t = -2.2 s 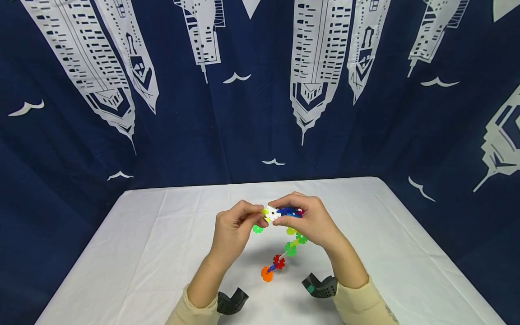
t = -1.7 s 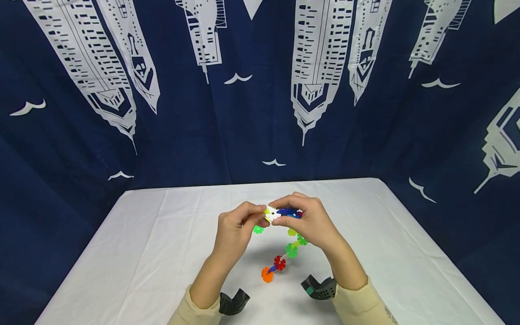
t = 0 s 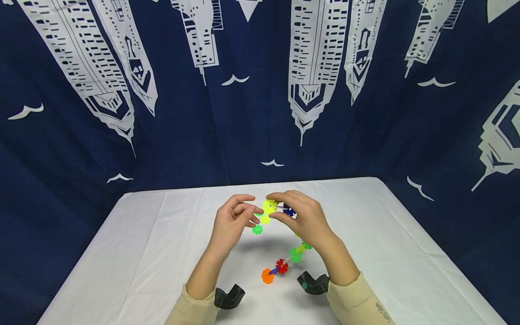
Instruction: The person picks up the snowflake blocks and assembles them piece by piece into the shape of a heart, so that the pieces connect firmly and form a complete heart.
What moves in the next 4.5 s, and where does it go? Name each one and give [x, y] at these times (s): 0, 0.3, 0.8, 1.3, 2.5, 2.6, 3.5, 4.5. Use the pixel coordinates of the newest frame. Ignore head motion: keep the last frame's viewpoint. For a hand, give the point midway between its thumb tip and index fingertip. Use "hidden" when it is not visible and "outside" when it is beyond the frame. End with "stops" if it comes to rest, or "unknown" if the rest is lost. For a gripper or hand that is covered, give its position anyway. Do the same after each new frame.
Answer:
green snowflake block: [258, 229] [258, 229] [258, 229] [257, 232] [243, 205] [244, 207] [255, 209] [260, 210]
left hand: [262, 204] [263, 216] [264, 229] [263, 232] [248, 203] [250, 203] [263, 210] [267, 212]

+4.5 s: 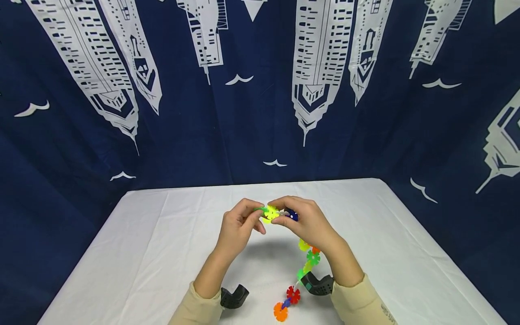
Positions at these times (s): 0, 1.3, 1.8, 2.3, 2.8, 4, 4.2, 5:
yellow snowflake block: [271, 213] [279, 207] [278, 207] [278, 207] [278, 208] [277, 208] [276, 210] [282, 209]
green snowflake block: [262, 212] [262, 212] [262, 212] [261, 212] [255, 207] [254, 201] [254, 202] [262, 205]
left hand: [270, 212] [267, 210] [268, 211] [266, 212] [259, 207] [263, 196] [264, 198] [271, 204]
right hand: [276, 215] [283, 208] [283, 208] [283, 209] [283, 209] [279, 209] stops

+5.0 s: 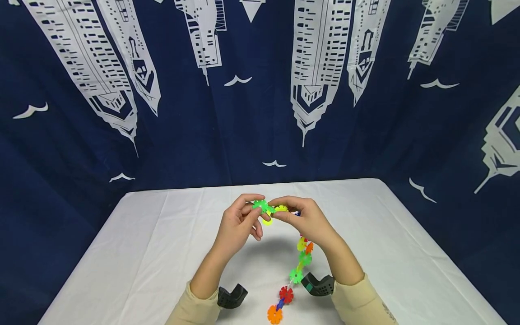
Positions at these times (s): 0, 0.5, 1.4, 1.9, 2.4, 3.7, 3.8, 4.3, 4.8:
yellow snowflake block: [281, 209] [283, 212] [282, 211] [284, 214] [294, 210] stops
green snowflake block: [270, 209] [271, 214] [274, 212] [275, 214] [285, 209] stops
green snowflake block: [260, 206] [262, 209] [267, 206] [266, 210] [276, 204] stops
yellow snowflake block: [267, 221] [267, 221] [267, 221] [267, 221] [267, 221] [267, 222] [267, 222] [265, 216] [260, 201]
left hand: [270, 204] [273, 211] [270, 206] [267, 210] [267, 211] [274, 222] [274, 222] [274, 217] [271, 205]

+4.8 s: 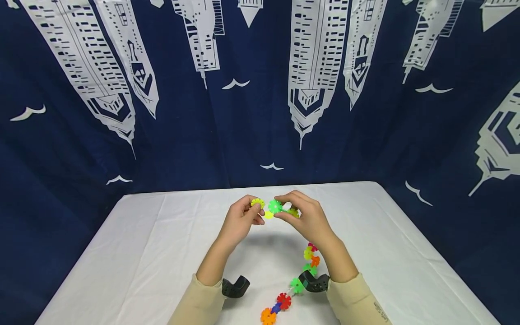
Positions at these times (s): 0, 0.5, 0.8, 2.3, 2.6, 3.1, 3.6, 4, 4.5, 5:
multicolored snowflake block chain: [310, 253] [310, 256] [309, 257] [321, 253] [315, 251] [307, 252] [312, 251] stops
green snowflake block: [285, 211] [281, 214] [279, 216] [288, 213] [285, 215] [285, 213] [294, 208] stops
green snowflake block: [275, 207] [270, 212] [269, 215] [277, 211] [275, 212] [277, 208] [286, 203] stops
yellow snowflake block: [258, 203] [255, 208] [257, 210] [266, 209] [265, 209] [270, 202] [278, 196] stops
left hand: [268, 207] [264, 210] [267, 213] [272, 207] [270, 208] [265, 205] [267, 211] [274, 209] [276, 216] [276, 217]
right hand: [281, 209] [276, 214] [274, 216] [281, 214] [277, 213] [279, 206] [287, 200] stops

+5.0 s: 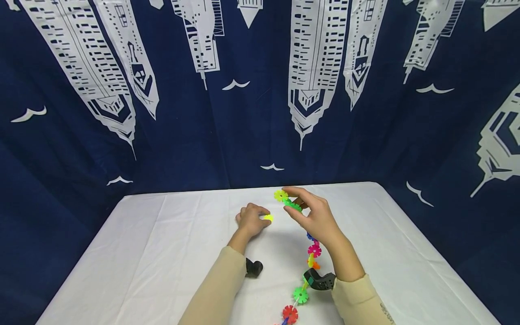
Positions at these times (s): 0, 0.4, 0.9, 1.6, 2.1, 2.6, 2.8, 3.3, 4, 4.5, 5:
multicolored snowflake block chain: [314, 251] [314, 251] [313, 250] [306, 254] [307, 262] [280, 219] [280, 220] [278, 221] [305, 255] [285, 242] [274, 236]
yellow snowflake block: hidden hidden hidden hidden hidden hidden hidden hidden hidden [259, 221] [244, 224]
green snowflake block: [297, 209] [296, 208] [293, 209] [282, 215] [282, 220] [282, 219] [282, 220] [280, 222] [276, 218] [251, 216] [236, 222]
green snowflake block: [288, 203] [288, 203] [286, 203] [275, 210] [273, 218] [272, 219] [272, 219] [270, 220] [267, 218] [243, 213] [229, 222]
yellow snowflake block: [281, 196] [281, 196] [279, 196] [267, 206] [264, 212] [263, 215] [263, 215] [262, 219] [258, 215] [236, 210] [221, 222]
yellow snowflake block: [267, 218] [264, 216] [252, 210] [250, 205] [252, 208] [256, 212] [253, 212] [255, 216] [251, 213] [229, 209] [213, 226]
left hand: [276, 218] [271, 216] [259, 210] [259, 206] [261, 208] [261, 212] [258, 213] [258, 218] [257, 213] [234, 209] [219, 226]
right hand: [289, 199] [290, 199] [287, 199] [276, 207] [269, 214] [268, 218] [268, 218] [266, 220] [267, 215] [286, 213] [292, 240]

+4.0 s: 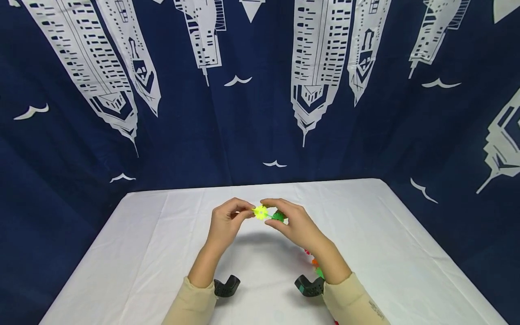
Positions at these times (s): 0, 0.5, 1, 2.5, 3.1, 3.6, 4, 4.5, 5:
multicolored snowflake block chain: [308, 253] [288, 239] [277, 233] [266, 219] [272, 217] [273, 216] [273, 219] [271, 220] [269, 213]
yellow snowflake block: hidden [262, 218] [246, 221] [248, 237] [253, 238] [255, 238] [255, 244] [251, 245] [248, 247]
green snowflake block: [279, 216] [253, 214] [239, 219] [248, 246] [254, 246] [255, 246] [253, 251] [251, 256] [250, 262]
green snowflake block: [270, 215] [246, 210] [232, 219] [249, 254] [255, 251] [256, 251] [256, 261] [251, 264] [251, 264]
yellow snowflake block: [261, 212] [239, 207] [224, 219] [250, 263] [256, 262] [256, 262] [255, 270] stops
yellow snowflake block: [254, 210] [231, 206] [216, 224] [252, 271] [257, 270] [257, 271] [256, 278] [253, 283] [256, 283]
left hand: [260, 211] [237, 207] [222, 223] [258, 261] [265, 266] [265, 265] [266, 247] [288, 211] [282, 218]
right hand: [270, 212] [289, 210] [294, 237] [293, 258] [279, 260] [292, 240] [300, 222] [299, 223] [295, 221]

